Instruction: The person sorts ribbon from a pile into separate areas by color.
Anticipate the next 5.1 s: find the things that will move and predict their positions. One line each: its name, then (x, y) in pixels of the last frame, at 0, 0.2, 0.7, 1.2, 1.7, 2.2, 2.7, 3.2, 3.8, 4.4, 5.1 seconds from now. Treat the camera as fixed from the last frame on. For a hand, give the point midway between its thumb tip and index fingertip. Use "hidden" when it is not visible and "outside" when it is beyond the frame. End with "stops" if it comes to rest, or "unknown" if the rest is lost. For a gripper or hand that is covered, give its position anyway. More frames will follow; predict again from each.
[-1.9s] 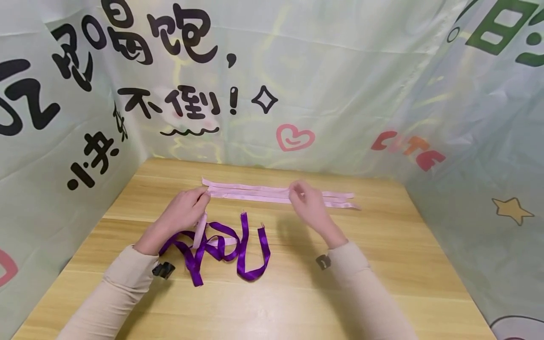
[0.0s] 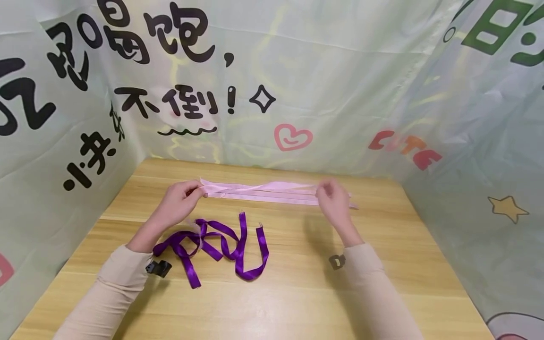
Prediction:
pink satin ribbon: (262, 188) (255, 201) (244, 213) (250, 209) (252, 202) (253, 200) (254, 201) (255, 198) (257, 198) (261, 197) (266, 190)
left hand: (208, 193) (217, 194) (246, 198) (258, 208) (250, 202) (248, 200) (250, 204) (243, 201) (241, 201) (237, 198) (223, 190)
right hand: (324, 189) (311, 199) (273, 203) (253, 207) (258, 208) (262, 205) (268, 204) (274, 202) (277, 198) (295, 201) (322, 189)

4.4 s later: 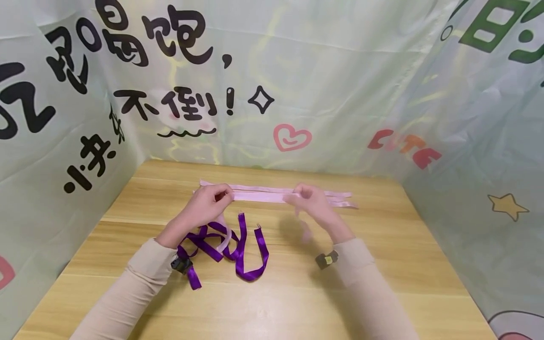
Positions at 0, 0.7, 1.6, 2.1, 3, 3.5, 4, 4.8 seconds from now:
pink satin ribbon: (260, 197) (265, 190) (270, 194) (271, 195) (271, 202) stops
left hand: (237, 199) (223, 191) (208, 197) (206, 195) (200, 203) (202, 202) (197, 195) (208, 197)
right hand: (294, 201) (321, 189) (341, 193) (343, 193) (349, 208) (348, 209) (353, 204) (311, 210)

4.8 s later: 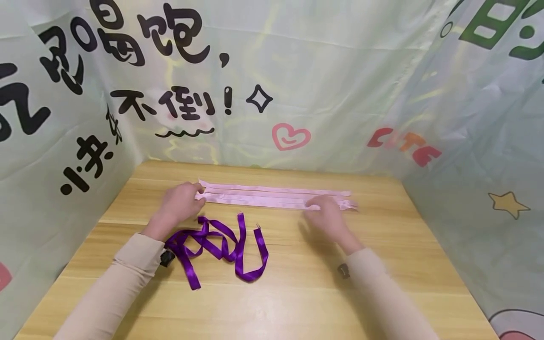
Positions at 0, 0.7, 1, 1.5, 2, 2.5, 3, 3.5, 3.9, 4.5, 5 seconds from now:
short purple satin ribbon: (246, 278) (246, 278) (246, 278) (246, 278) (243, 277) (239, 275) (245, 260) (249, 250) (254, 245) (262, 239) (277, 229)
left hand: (207, 197) (239, 234) (248, 253) (243, 270) (236, 276) (224, 275) (238, 263) (249, 253) (248, 250) (245, 246) (245, 231)
right hand: (310, 210) (262, 247) (254, 263) (253, 274) (253, 278) (253, 280) (254, 268) (257, 258) (269, 247) (300, 239) (326, 234)

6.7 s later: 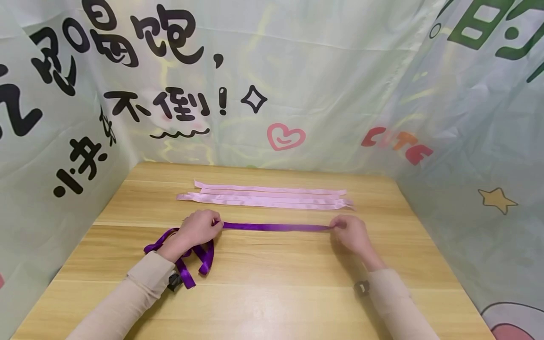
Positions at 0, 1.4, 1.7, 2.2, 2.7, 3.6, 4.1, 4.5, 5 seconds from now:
short purple satin ribbon: (276, 228) (265, 232) stops
long purple satin ribbon: (208, 255) (208, 255) (208, 255) (206, 253) (200, 252) (205, 237) (210, 235) (213, 232) (224, 224)
left hand: (224, 228) (211, 232) (209, 238) (212, 249) (207, 254) (214, 237) (215, 228) stops
right hand: (339, 230) (277, 228) (250, 233) (219, 256) (207, 264) (215, 237) (222, 229) (230, 229) (255, 224)

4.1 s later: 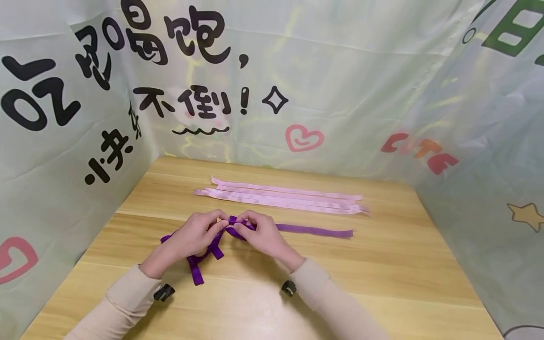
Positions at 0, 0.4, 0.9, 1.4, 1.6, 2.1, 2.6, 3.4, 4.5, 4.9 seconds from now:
long purple satin ribbon: (233, 230) (236, 227) (246, 221) (253, 221) (255, 222) (257, 221) (262, 221) (269, 223) (268, 227) (271, 229)
right hand: (238, 226) (246, 227) (270, 224) (288, 220) (292, 217) (300, 224) (317, 229) (339, 231) (325, 246) (349, 246)

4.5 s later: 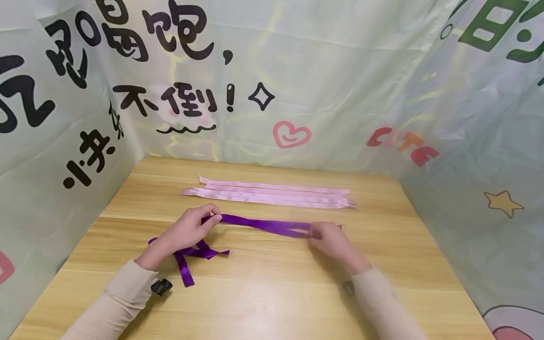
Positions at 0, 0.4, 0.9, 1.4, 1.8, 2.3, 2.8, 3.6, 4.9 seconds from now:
long purple satin ribbon: (258, 225) (261, 226) (266, 228) (267, 230) (268, 233) (269, 233) (269, 231) (269, 230) (283, 234)
left hand: (224, 220) (223, 222) (219, 223) (209, 227) (196, 229) (189, 227) (188, 226) (171, 217) (176, 233)
right hand: (315, 241) (337, 240) (354, 242) (360, 243) (362, 245) (369, 245) (372, 244) (374, 241) (228, 227)

